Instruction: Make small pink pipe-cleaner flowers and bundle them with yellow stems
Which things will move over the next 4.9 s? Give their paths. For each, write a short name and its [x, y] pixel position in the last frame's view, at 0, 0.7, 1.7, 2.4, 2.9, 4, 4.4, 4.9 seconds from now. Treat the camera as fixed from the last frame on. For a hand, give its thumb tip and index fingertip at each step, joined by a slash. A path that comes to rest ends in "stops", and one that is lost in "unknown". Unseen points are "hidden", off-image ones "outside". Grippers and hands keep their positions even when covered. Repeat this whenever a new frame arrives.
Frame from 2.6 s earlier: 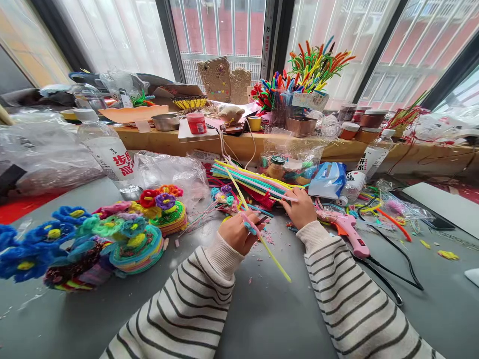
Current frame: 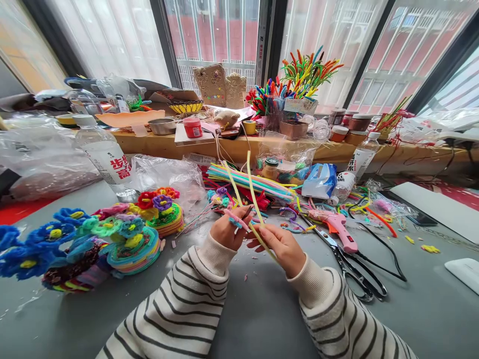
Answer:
yellow pipe cleaner: [245, 217] [226, 200] [223, 187] [240, 197] [251, 257] [252, 258] [249, 261] [248, 264]
yellow pipe cleaner: [253, 197] [265, 193] [251, 188] [243, 192] [254, 257] [254, 258] [252, 266] [250, 267]
short pink and blue pipe-cleaner pieces: [237, 220] [237, 219] [233, 212] [229, 208] [246, 229] stops
left hand: [249, 221]/[256, 209] [249, 220]/[250, 220] [253, 219]/[255, 215] [248, 210]/[253, 206] [268, 243]/[268, 250] [267, 245]/[265, 245] [267, 245]/[265, 247] [270, 252]/[266, 256]
right hand: [260, 230]/[247, 232] [268, 227]/[264, 228] [263, 234]/[258, 235] [250, 252]/[243, 257] [266, 231]/[259, 231] [278, 218]/[276, 220] [270, 225]/[268, 225] [273, 223]/[272, 226]

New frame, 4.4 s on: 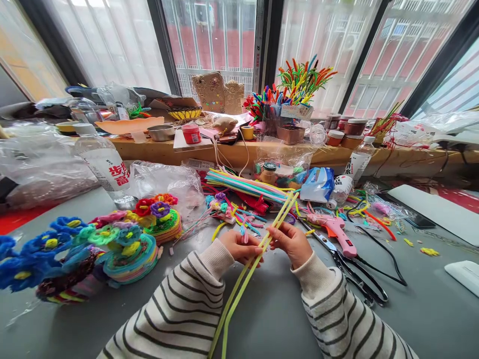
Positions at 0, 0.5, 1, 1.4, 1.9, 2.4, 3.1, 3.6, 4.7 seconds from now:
yellow pipe cleaner: [247, 267] [246, 271] [245, 277] [244, 270] [259, 246] [258, 247] [288, 224] [286, 228] [288, 211]
yellow pipe cleaner: [251, 272] [249, 274] [248, 280] [246, 273] [261, 247] [260, 249] [289, 225] [288, 228] [290, 212]
short pink and blue pipe-cleaner pieces: [245, 234] [246, 237] [248, 240] [248, 237] [244, 237] [244, 237] [246, 240] [249, 245] [214, 211]
left hand: [265, 251]/[263, 253] [269, 258]/[264, 262] [267, 264]/[263, 268] [267, 255]/[263, 259] [264, 250]/[265, 254] [265, 250]/[266, 257] [265, 253]/[267, 260] [268, 260]/[266, 270] [234, 213]/[232, 214]
right hand: [268, 230]/[267, 230] [271, 229]/[271, 231] [289, 215]/[286, 217] [278, 222]/[276, 224] [281, 220]/[281, 219] [276, 225]/[271, 226] [285, 219]/[281, 219] [289, 216]/[285, 217] [320, 204]/[322, 205]

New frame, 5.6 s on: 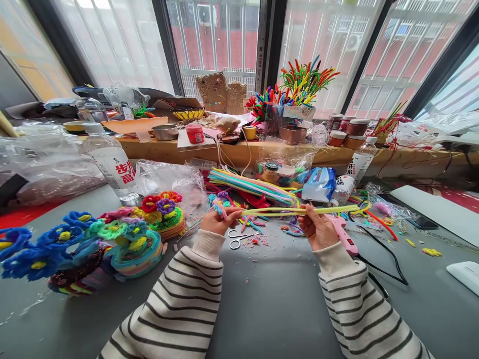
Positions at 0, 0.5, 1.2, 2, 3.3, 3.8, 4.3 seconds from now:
yellow pipe cleaner: [296, 209] [314, 231] [299, 212] [292, 219] [296, 224] [282, 228] [282, 236]
yellow pipe cleaner: [297, 213] [315, 232] [301, 220] [298, 228] [296, 227] [294, 233] [289, 235]
short pink and blue pipe-cleaner pieces: [221, 209] [242, 224] [233, 215] [235, 218] [227, 212] [223, 209] [223, 210]
left hand: [243, 212]/[242, 211] [262, 234]/[262, 231] [254, 223]/[252, 224] [256, 225]/[253, 230] [248, 215]/[247, 216] [251, 216]/[246, 208] [248, 211]/[246, 217]
right hand: [308, 207]/[304, 206] [273, 228]/[269, 231] [311, 208]/[306, 213] [299, 213]/[296, 221] [300, 211]/[296, 209] [280, 225]/[275, 226] [276, 230]/[271, 229]

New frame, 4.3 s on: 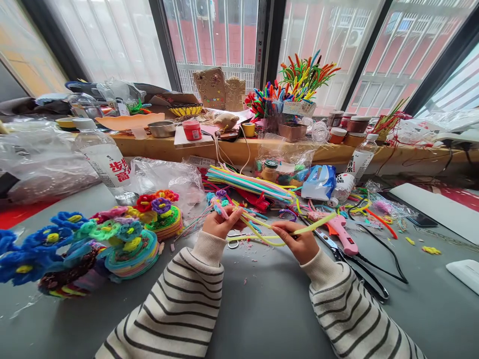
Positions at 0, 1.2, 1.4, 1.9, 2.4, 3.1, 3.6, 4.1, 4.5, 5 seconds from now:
yellow pipe cleaner: [281, 235] [279, 227] [277, 226] [258, 223] [252, 221] [242, 218] [238, 217] [238, 204] [249, 222] [236, 206]
yellow pipe cleaner: [288, 234] [285, 235] [285, 236] [285, 238] [288, 241] [290, 242] [293, 239] [291, 219] [296, 213] [293, 223]
short pink and blue pipe-cleaner pieces: [221, 209] [211, 209] [211, 209] [210, 209] [208, 209] [229, 216] [221, 213] [225, 211] [236, 220] [226, 211]
left hand: [247, 210]/[244, 216] [236, 205]/[232, 207] [235, 204]/[232, 207] [233, 203]/[232, 200] [232, 202]/[232, 204] [251, 216]/[254, 215] [239, 207]/[245, 211] [246, 214]/[247, 215] [256, 231]/[251, 232] [245, 216]/[247, 218]
right hand: [275, 229]/[270, 228] [267, 240]/[269, 211] [268, 238]/[267, 213] [268, 238]/[264, 218] [269, 237]/[261, 228] [267, 239]/[259, 237] [271, 233]/[265, 236] [302, 211]/[293, 210] [305, 206]/[305, 205] [316, 203]/[304, 211]

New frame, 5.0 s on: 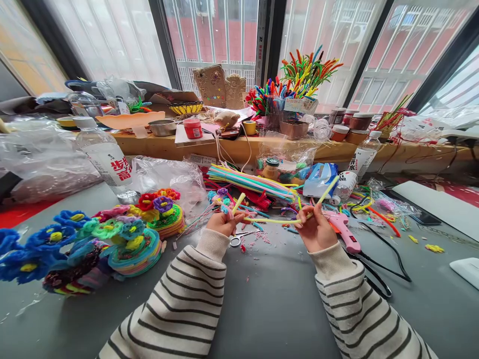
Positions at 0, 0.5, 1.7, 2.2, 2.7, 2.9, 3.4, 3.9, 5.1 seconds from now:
yellow pipe cleaner: [238, 204] [236, 206] [227, 201] [232, 203] [223, 198] [220, 198] [219, 198] [252, 230] [243, 208]
yellow pipe cleaner: [296, 221] [289, 224] [267, 229] [260, 221] [260, 217] [259, 216] [260, 215] [284, 224] [263, 190]
short pink and blue pipe-cleaner pieces: [228, 209] [224, 210] [217, 207] [219, 208] [214, 207] [211, 206] [209, 207] [242, 221] [228, 206]
left hand: [247, 214]/[249, 217] [249, 214]/[246, 206] [242, 209]/[239, 210] [240, 208]/[239, 211] [238, 208]/[234, 209] [235, 206]/[233, 208] [232, 205]/[230, 206] [263, 239]/[263, 241] [250, 216]/[244, 220]
right hand: [319, 202]/[306, 210] [287, 218]/[277, 215] [269, 238]/[271, 210] [277, 229]/[275, 229] [280, 225]/[277, 221] [281, 226]/[276, 221] [280, 224]/[274, 218] [312, 203]/[298, 209] [352, 275]/[348, 268]

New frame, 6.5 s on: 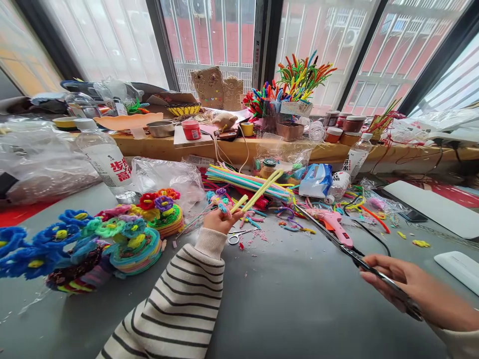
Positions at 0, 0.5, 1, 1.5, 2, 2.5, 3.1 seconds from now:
yellow pipe cleaner: [238, 204] [226, 197] [225, 196] [225, 197] [226, 198] [240, 205] [244, 207]
yellow pipe cleaner: [263, 189] [248, 178] [244, 177] [243, 178] [240, 178] [262, 191] [270, 192]
short pink and blue pipe-cleaner pieces: [224, 207] [214, 205] [213, 205] [212, 205] [213, 204] [225, 208] [229, 210]
large black-handled scissors: [349, 251] [285, 208] [279, 210] [277, 212] [272, 215] [285, 204] [299, 199]
left hand: [242, 213]/[239, 212] [233, 204]/[230, 204] [233, 204]/[230, 205] [232, 204]/[229, 206] [232, 205]/[229, 210] [244, 213]/[239, 214] [246, 216]/[241, 217]
right hand: [357, 271]/[363, 275] [296, 227]/[284, 224] [323, 235]/[278, 238] [325, 237]/[277, 243] [321, 239]/[275, 249] [334, 230]/[282, 231] [337, 226]/[302, 233]

